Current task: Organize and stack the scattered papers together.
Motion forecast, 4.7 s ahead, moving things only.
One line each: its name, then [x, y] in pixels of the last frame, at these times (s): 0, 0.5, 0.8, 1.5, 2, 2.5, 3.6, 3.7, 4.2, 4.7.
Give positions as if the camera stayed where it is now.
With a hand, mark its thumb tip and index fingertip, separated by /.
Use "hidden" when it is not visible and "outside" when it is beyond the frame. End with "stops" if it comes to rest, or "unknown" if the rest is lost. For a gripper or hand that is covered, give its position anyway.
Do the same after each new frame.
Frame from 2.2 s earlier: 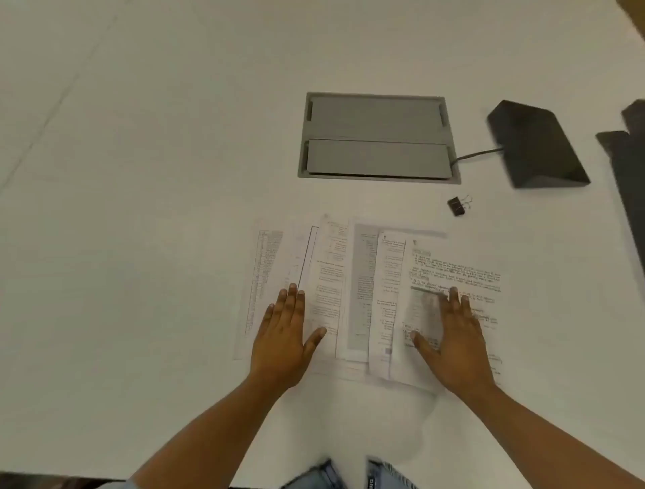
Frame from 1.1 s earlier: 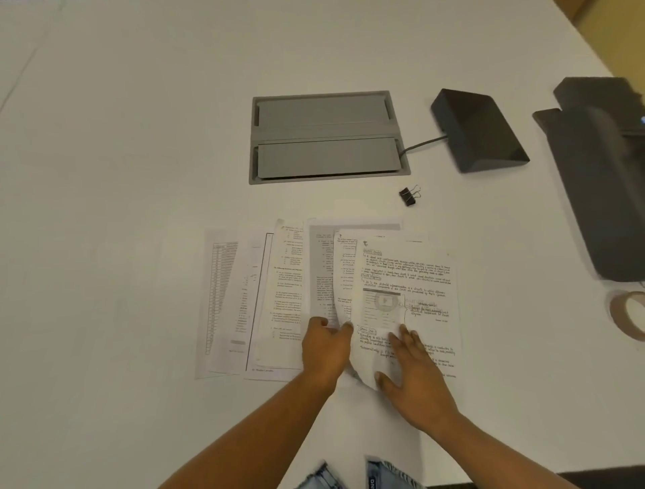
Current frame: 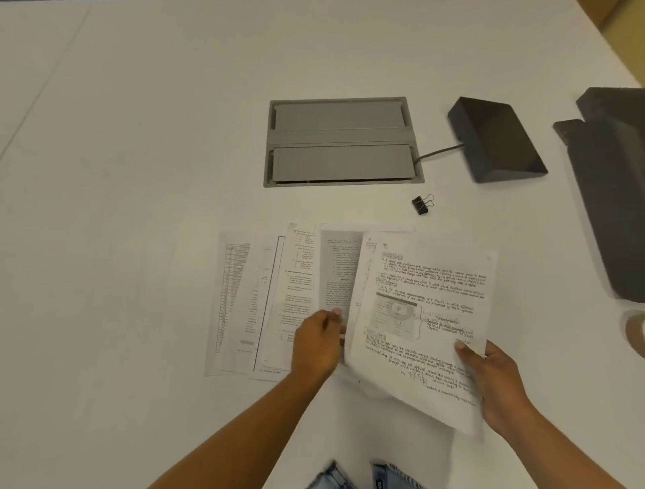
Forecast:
handwritten note sheets: [423, 331] [445, 337] [450, 343] [424, 323] [403, 319] [397, 318] [398, 325] [396, 325] [375, 324] [409, 283]
grey photocopied sheet: [338, 282] [347, 289] [349, 293] [343, 278] [355, 392] [340, 402] [339, 413] [337, 413] [318, 411] hidden
printed sheets with eye diagrams: [236, 302] [236, 302] [236, 302] [236, 302] [236, 302] [240, 288] [240, 294] [229, 292] [215, 267] [329, 308]
left hand: [338, 308]/[345, 323] [360, 331]/[315, 305] [352, 330]/[311, 310] [344, 322]/[351, 317] [333, 326]/[352, 319] [260, 316]/[238, 312] [211, 312]/[213, 308] [190, 310]/[195, 306] [152, 301]/[162, 291] [276, 310]/[266, 290]
right hand: [455, 346]/[452, 332] [480, 351]/[478, 338] [484, 355]/[482, 343] [468, 334]/[464, 322] [438, 331]/[433, 313] [428, 334]/[425, 312] [428, 340]/[424, 320] [428, 342]/[422, 320] [409, 335]/[405, 314] [389, 317]/[382, 301]

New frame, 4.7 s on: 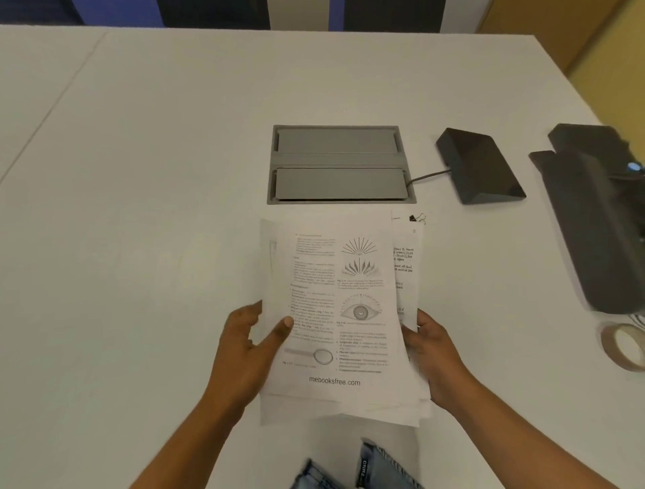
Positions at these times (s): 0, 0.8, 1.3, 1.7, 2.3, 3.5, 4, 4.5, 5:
printed sheets with eye diagrams: [335, 315] [352, 277] [345, 270] [322, 299] [264, 324] [262, 313] [262, 265] [285, 242] hidden
Banking System printed sheets: hidden [353, 341] [353, 341] [353, 341] [363, 311] [384, 277] [347, 283] [353, 282] [359, 276]
left hand: [289, 314]/[278, 297] [326, 286]/[307, 256] [309, 271]/[306, 258] [278, 312]/[283, 307] [228, 337]/[231, 333] [244, 326]/[247, 320] [269, 301]/[282, 298] [301, 302]/[307, 293] [328, 292]/[323, 265]
right hand: [390, 323]/[383, 308] [383, 284]/[389, 263] [384, 293]/[377, 283] [384, 300]/[366, 307] [370, 355]/[419, 340] [418, 339]/[417, 315] [394, 340]/[393, 318] [390, 313]/[385, 292] [383, 293]/[391, 261]

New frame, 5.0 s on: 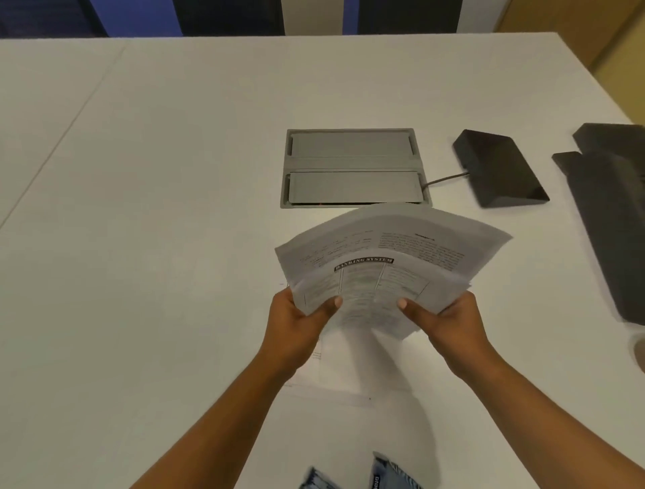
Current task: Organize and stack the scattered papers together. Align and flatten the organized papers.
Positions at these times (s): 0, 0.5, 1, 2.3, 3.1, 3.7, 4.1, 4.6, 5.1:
Banking System printed sheets: [375, 287] [373, 297] [374, 299] [409, 337] [386, 340] [385, 330] [408, 318] [424, 264] hidden
sheets with bordered timetable: [291, 270] [291, 270] [291, 270] [283, 313] [281, 300] [198, 278] [295, 295] [339, 318] [363, 298]
left hand: [341, 299]/[336, 272] [338, 293]/[332, 266] [331, 309]/[331, 291] [283, 333]/[283, 348] [266, 316]/[271, 313] [136, 294]/[137, 290] [234, 302]/[230, 291] [288, 310]/[275, 300] [334, 319]/[317, 292]
right hand: [399, 301]/[407, 269] [404, 308]/[407, 275] [398, 323]/[396, 307] [441, 361]/[434, 347] [423, 350]/[420, 347] [421, 339]/[415, 329] [411, 329]/[403, 320] [407, 325]/[393, 317] [397, 320]/[395, 297]

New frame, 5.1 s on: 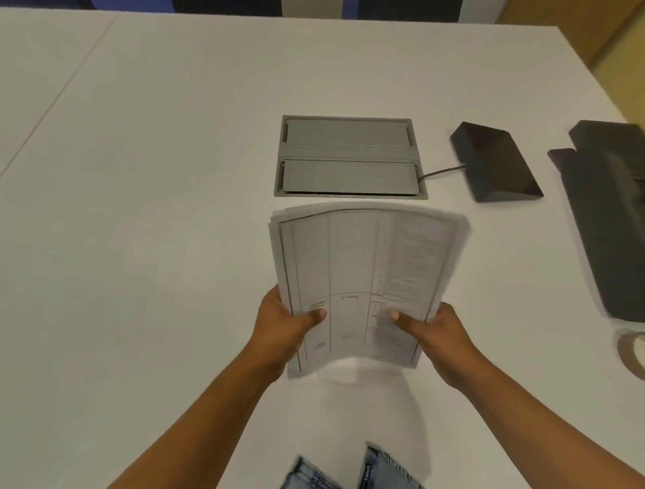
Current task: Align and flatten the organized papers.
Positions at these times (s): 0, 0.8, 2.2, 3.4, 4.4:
sheets with bordered timetable: [358, 287] [366, 301] [400, 329] [392, 332] [400, 338]
cream printed question sheets: [300, 300] [300, 300] [300, 300] [290, 317] [293, 319]
left hand: [327, 309]/[310, 281] [340, 310]/[326, 276] [301, 344]/[258, 327] [287, 341]/[258, 321] [274, 341]/[274, 327]
right hand: [390, 311]/[389, 288] [392, 313]/[399, 287] [434, 353]/[427, 339] [417, 354]/[417, 340] [433, 362]/[430, 344]

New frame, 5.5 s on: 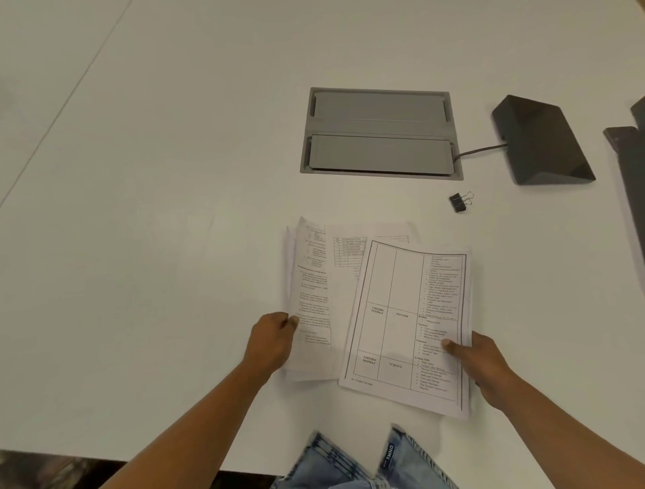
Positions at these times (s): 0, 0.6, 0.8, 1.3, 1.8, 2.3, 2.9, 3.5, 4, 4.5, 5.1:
sheets with bordered timetable: [411, 325] [411, 325] [411, 325] [411, 324] [433, 319] [445, 314] [473, 302] [535, 331] [499, 341] hidden hidden
cream printed question sheets: [314, 300] [297, 285] [266, 280] [292, 272] [309, 272] [299, 281] [385, 267] [436, 325] [421, 326] [424, 319] [439, 330]
two-column textbook page: hidden hidden hidden hidden [374, 295] [389, 295] [364, 282] [342, 269] [340, 275] [338, 281] [316, 293]
left hand: [294, 316]/[293, 335] [260, 272]/[262, 267] [207, 266]/[214, 260] [229, 265]/[232, 264] [284, 260]/[287, 261] [263, 275]/[266, 267] [349, 269]/[358, 252] [386, 309]/[376, 298] [381, 322]/[368, 299] [343, 305]/[348, 300] [291, 310]/[301, 313]
right hand: [441, 338]/[442, 330] [441, 338]/[444, 330] [442, 338]/[444, 330] [443, 338]/[445, 331] [442, 331]/[442, 323] [446, 334]/[444, 324] [475, 328]/[470, 317] [506, 355]/[497, 337] [492, 329]/[470, 327] [478, 348]/[466, 324] [491, 367]/[484, 339]

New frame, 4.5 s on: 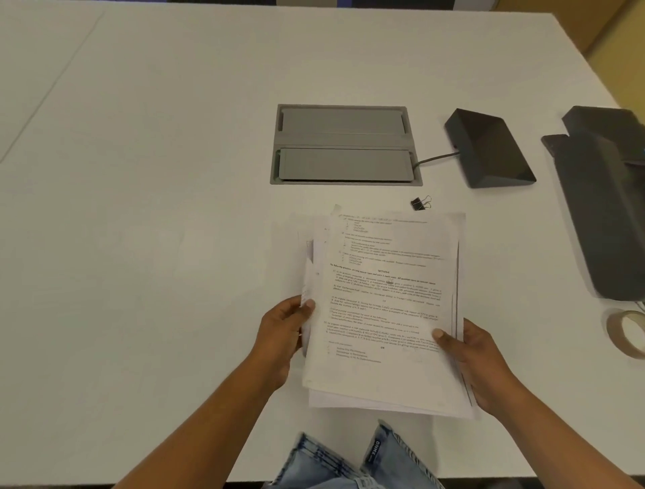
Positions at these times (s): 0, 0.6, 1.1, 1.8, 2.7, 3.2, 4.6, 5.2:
cream printed question sheets: [388, 313] [403, 323] [392, 306] [359, 293] [351, 243] [331, 240] [275, 289] hidden
two-column textbook page: [306, 282] [288, 297] [283, 287] [282, 271] hidden hidden hidden hidden
white sheet with small table: [315, 277] [315, 277] [315, 277] [315, 277] [315, 277] [315, 277] [373, 252] [334, 274]
left hand: [312, 304]/[317, 300] [263, 314]/[274, 318] [267, 317]/[267, 308] [271, 292]/[308, 306] [317, 258]/[310, 235] [301, 260]/[300, 243] [267, 284]/[265, 269] [265, 239]/[290, 240]
right hand: [433, 333]/[426, 315] [447, 350]/[443, 328] [437, 328]/[429, 308] [393, 320]/[397, 296] [376, 266]/[382, 244] [376, 274]/[372, 259] [413, 272]/[409, 265] [379, 271]/[377, 261]

